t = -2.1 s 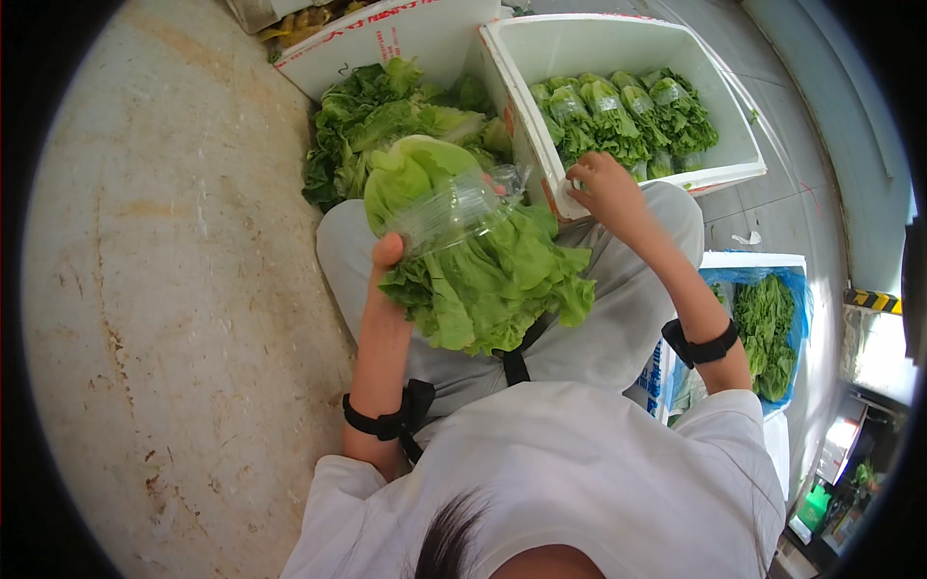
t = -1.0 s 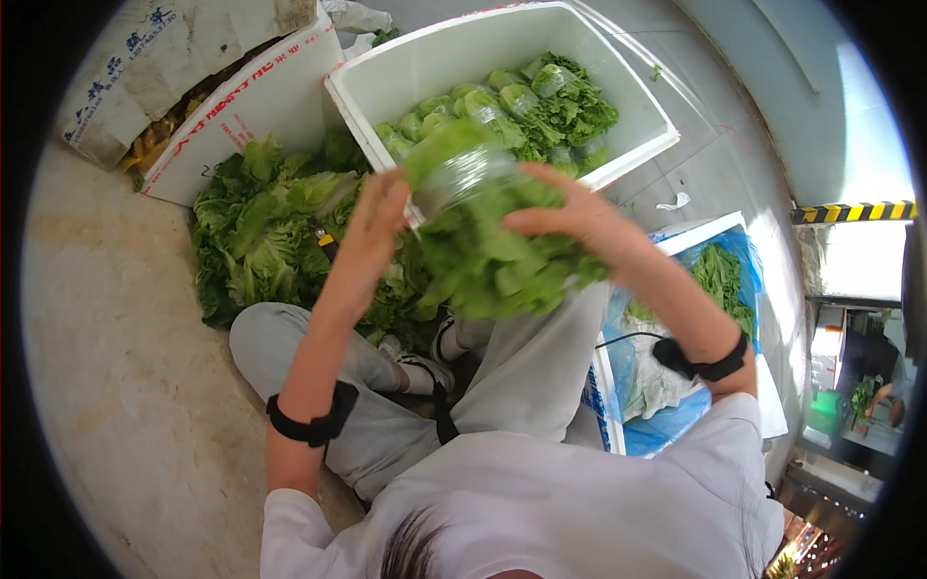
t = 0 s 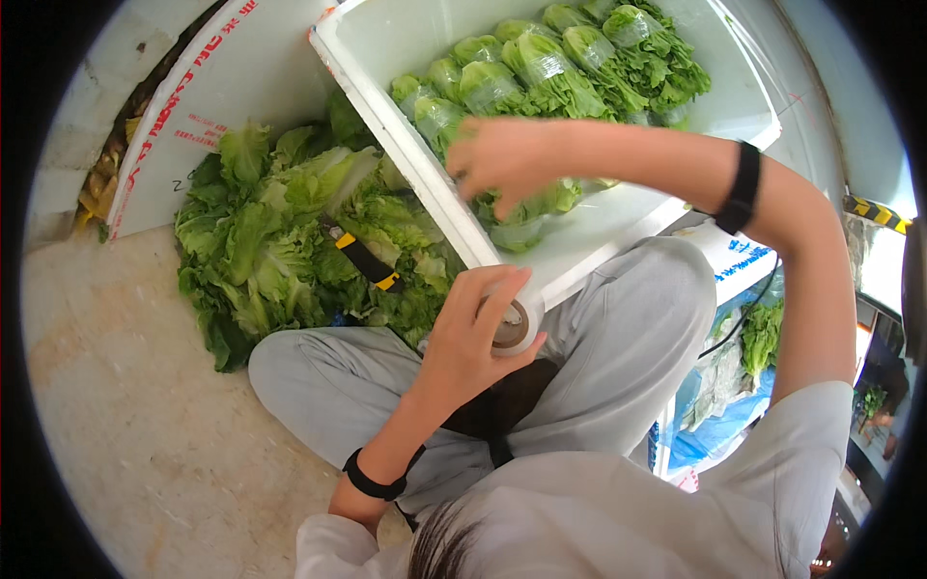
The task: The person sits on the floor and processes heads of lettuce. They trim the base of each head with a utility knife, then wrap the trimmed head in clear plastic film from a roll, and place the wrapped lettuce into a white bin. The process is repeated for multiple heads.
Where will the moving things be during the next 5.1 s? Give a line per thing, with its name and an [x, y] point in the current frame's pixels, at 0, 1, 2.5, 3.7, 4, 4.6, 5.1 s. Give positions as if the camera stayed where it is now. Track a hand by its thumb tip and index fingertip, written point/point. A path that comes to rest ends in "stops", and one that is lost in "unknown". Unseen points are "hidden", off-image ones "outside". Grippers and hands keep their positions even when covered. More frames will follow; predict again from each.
film-wrapped lettuce head: [445, 133] [483, 157] stops
large leafy lettuce head: hidden hidden hidden [775, 337] [775, 331] [766, 358] [760, 380]
roll of clear plastic film: [511, 321] [502, 314] [480, 283] stops
right hand: [504, 202]/[473, 189] [505, 212]/[525, 186] [791, 399]/[773, 395] [736, 339]/[763, 326] [736, 345]/[764, 323] [760, 384]/[776, 350] [779, 441]/[766, 368]

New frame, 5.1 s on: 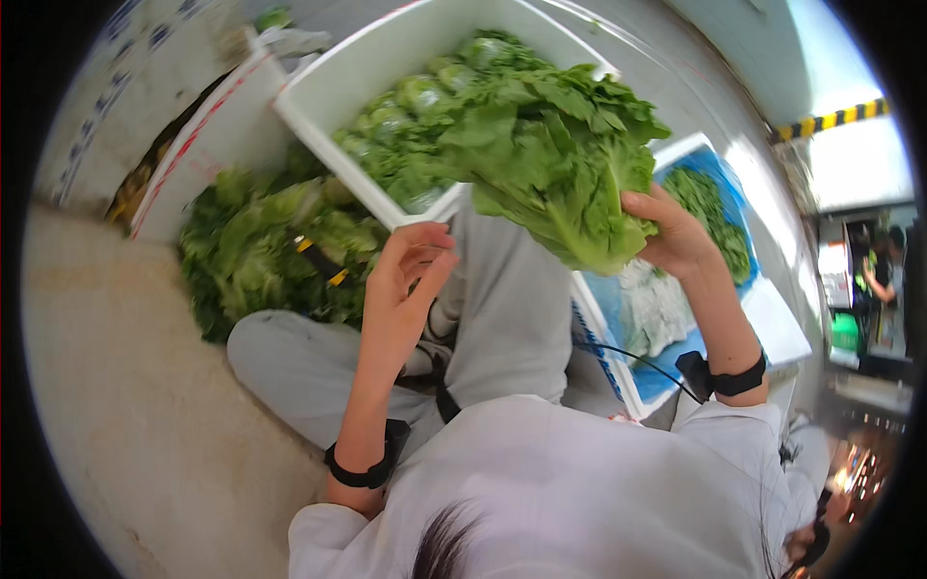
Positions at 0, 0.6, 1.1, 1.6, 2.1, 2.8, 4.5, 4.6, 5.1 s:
large leafy lettuce head: [565, 166] [289, 304] [270, 336] [329, 334] [322, 322] [217, 347] [282, 368] [293, 357] [298, 378]
yellow and black utility knife: [319, 261] [319, 261] [319, 261] [319, 261] [319, 261] [319, 261] [254, 263] [254, 275] [266, 234]
left hand: [447, 258]/[445, 237] [334, 342]/[270, 280] [284, 335]/[252, 277] [277, 300]/[294, 280] [281, 306]/[268, 282] [197, 356]/[216, 318] [261, 349]/[287, 310] [272, 339]/[297, 308] [280, 361]/[307, 325]
right hand: [624, 197]/[589, 173] [320, 238]/[319, 285] [331, 314]/[316, 198] [343, 284]/[343, 262] [334, 280]/[346, 246] [291, 194]/[296, 201] [273, 297]/[244, 280] [269, 285]/[249, 271] [266, 267]/[280, 255]

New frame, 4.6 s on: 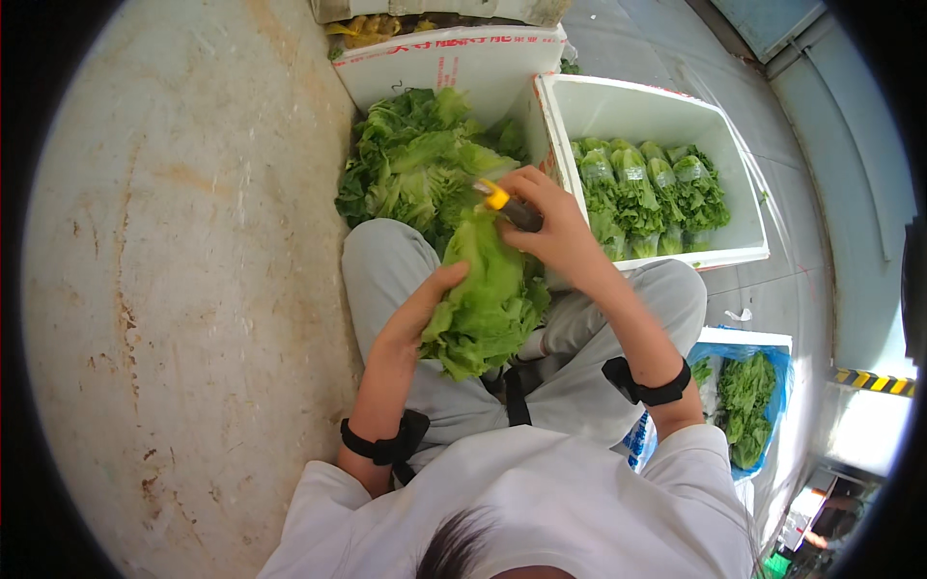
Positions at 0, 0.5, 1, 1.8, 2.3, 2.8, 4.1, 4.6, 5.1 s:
large leafy lettuce head: [485, 294] [470, 314] [439, 314] [519, 279] [505, 298] [499, 299] [538, 331] [483, 282] [480, 266]
yellow and black utility knife: [507, 204] [539, 185] [545, 178] [551, 210] [541, 232] [541, 234] [576, 209] [578, 276] [557, 262]
left hand: [459, 262]/[485, 255] [448, 285]/[480, 273] [390, 281]/[467, 271] [513, 301]/[475, 230] [516, 329]/[461, 218] [514, 310]/[466, 235] [545, 370]/[526, 263] [509, 314]/[465, 220] [494, 283]/[446, 211]
right hand: [505, 221]/[500, 196] [513, 207]/[524, 207] [525, 186]/[533, 182] [528, 250]/[523, 225] [509, 288]/[516, 232] [527, 266]/[522, 227] [561, 215]/[581, 218] [564, 309]/[602, 259] [534, 287]/[586, 261]

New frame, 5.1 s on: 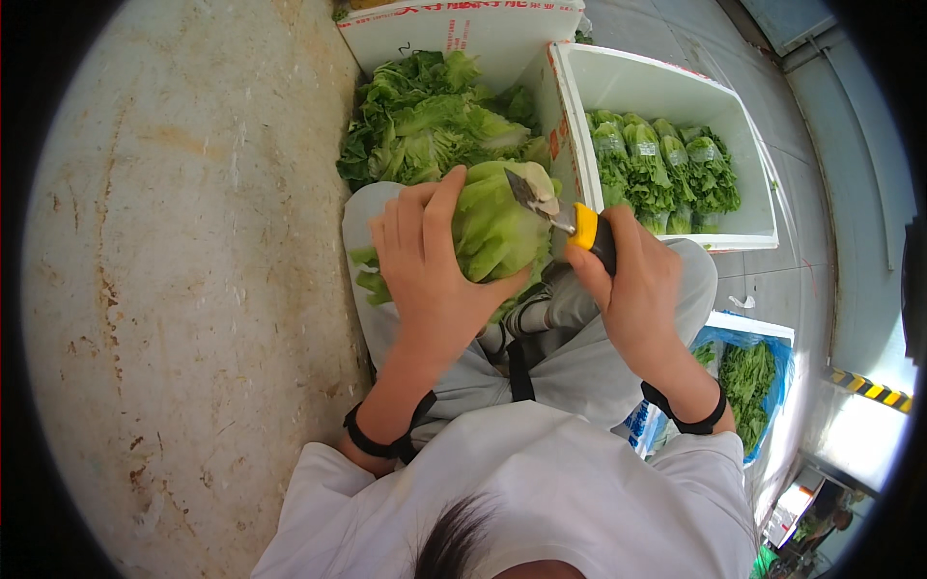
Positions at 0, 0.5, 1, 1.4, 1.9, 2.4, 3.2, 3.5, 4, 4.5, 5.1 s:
large leafy lettuce head: [492, 232] [509, 206] [514, 295] [551, 342] [465, 268] [418, 231] [419, 235] [399, 236] [447, 305] [494, 356] [491, 355]
roll of clear plastic film: hidden hidden hidden hidden hidden [538, 263] [532, 263] [516, 185] [600, 167] [577, 200] [570, 234]
yellow and black utility knife: [585, 230] [614, 239] [651, 251] [621, 239] [543, 214] [501, 157] stops
left hand: [506, 251]/[459, 171] [518, 240]/[460, 146] [512, 341]/[506, 192] [522, 389]/[573, 266] [461, 283]/[431, 183] [398, 211]/[375, 184] [363, 196]/[424, 173] [334, 211]/[401, 178] [376, 285]/[507, 220] [433, 361]/[511, 242] [463, 384]/[532, 272]
right hand: [549, 257]/[605, 233] [568, 189]/[579, 206] [607, 298]/[638, 217] [589, 267]/[610, 200] [522, 168]/[518, 206] [521, 198]/[521, 204] [523, 251]/[533, 262] [533, 192]/[527, 199] [628, 194]/[601, 153] [578, 252]/[581, 231] [569, 216]/[573, 191]

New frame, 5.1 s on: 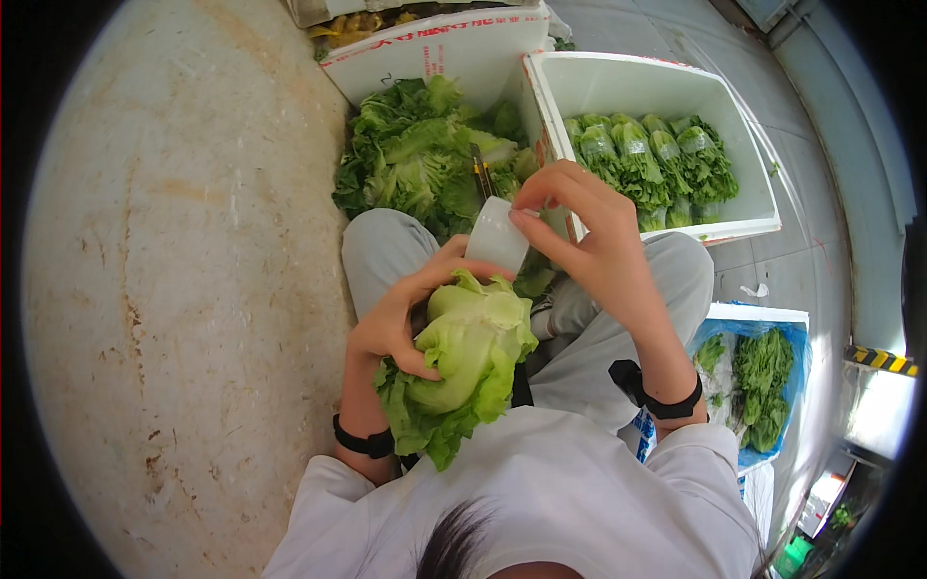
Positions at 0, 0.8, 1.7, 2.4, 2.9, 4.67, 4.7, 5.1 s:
large leafy lettuce head: [461, 359] [456, 313] [496, 286] [486, 268] [489, 256] [505, 264] [509, 267] [562, 334]
roll of clear plastic film: [498, 239] [542, 229] [533, 265] [526, 258] [571, 222] [612, 275] [611, 272] [574, 266]
left hand: [435, 386]/[497, 280] [457, 239]/[505, 230] [492, 270]/[489, 243] [490, 265]/[472, 228] [472, 258]/[480, 227] [490, 271]/[482, 238] [499, 276]/[492, 240] [544, 360]/[554, 300]
right hand: [525, 223]/[526, 199] [587, 190]/[538, 201] [529, 247]/[542, 257] [523, 267]/[544, 238] [575, 233]/[590, 196] [584, 292]/[589, 253] [590, 290]/[596, 250] [608, 315]/[580, 280]

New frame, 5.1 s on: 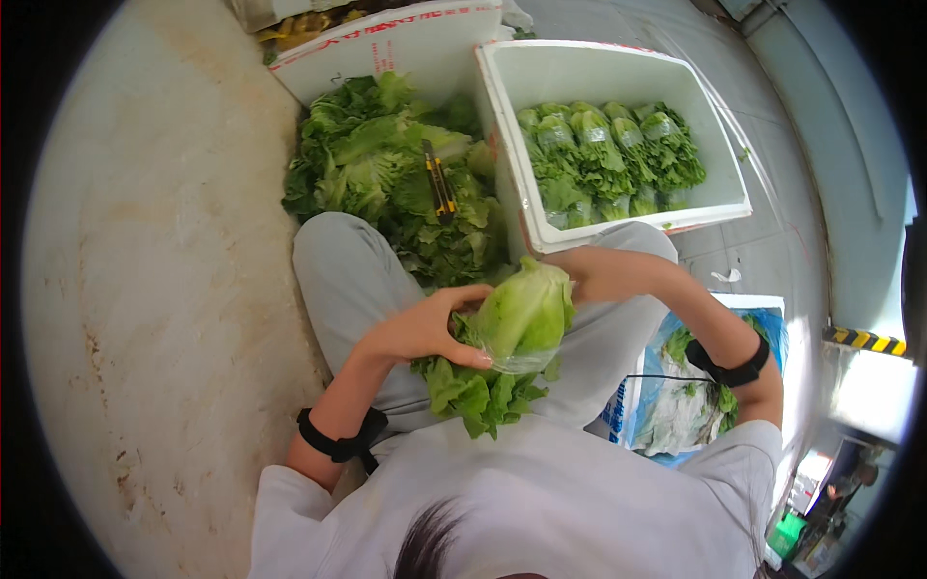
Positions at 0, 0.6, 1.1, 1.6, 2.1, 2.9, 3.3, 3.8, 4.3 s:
large leafy lettuce head: [510, 336] [478, 314] [481, 290] [514, 336] [454, 283] [518, 338] [473, 312] [463, 262] [449, 291]
roll of clear plastic film: [512, 265] [457, 261] [553, 294] [492, 250] [467, 280] [507, 267] [447, 275] [556, 249] [528, 272]
left hand: [489, 365]/[502, 300] [487, 292]/[475, 253] [467, 303]/[471, 246] [514, 357]/[499, 290] [455, 274]/[449, 242] [514, 350]/[502, 292] [471, 295]/[463, 266] [439, 276]/[453, 232] [446, 291]/[472, 241]
right hand: [560, 313]/[531, 277] [459, 262]/[463, 250] [562, 311]/[548, 280] [497, 258]/[504, 236] [470, 286]/[473, 265] [512, 274]/[520, 259] [444, 269]/[452, 260] [521, 274]/[552, 232] [496, 260]/[533, 246]

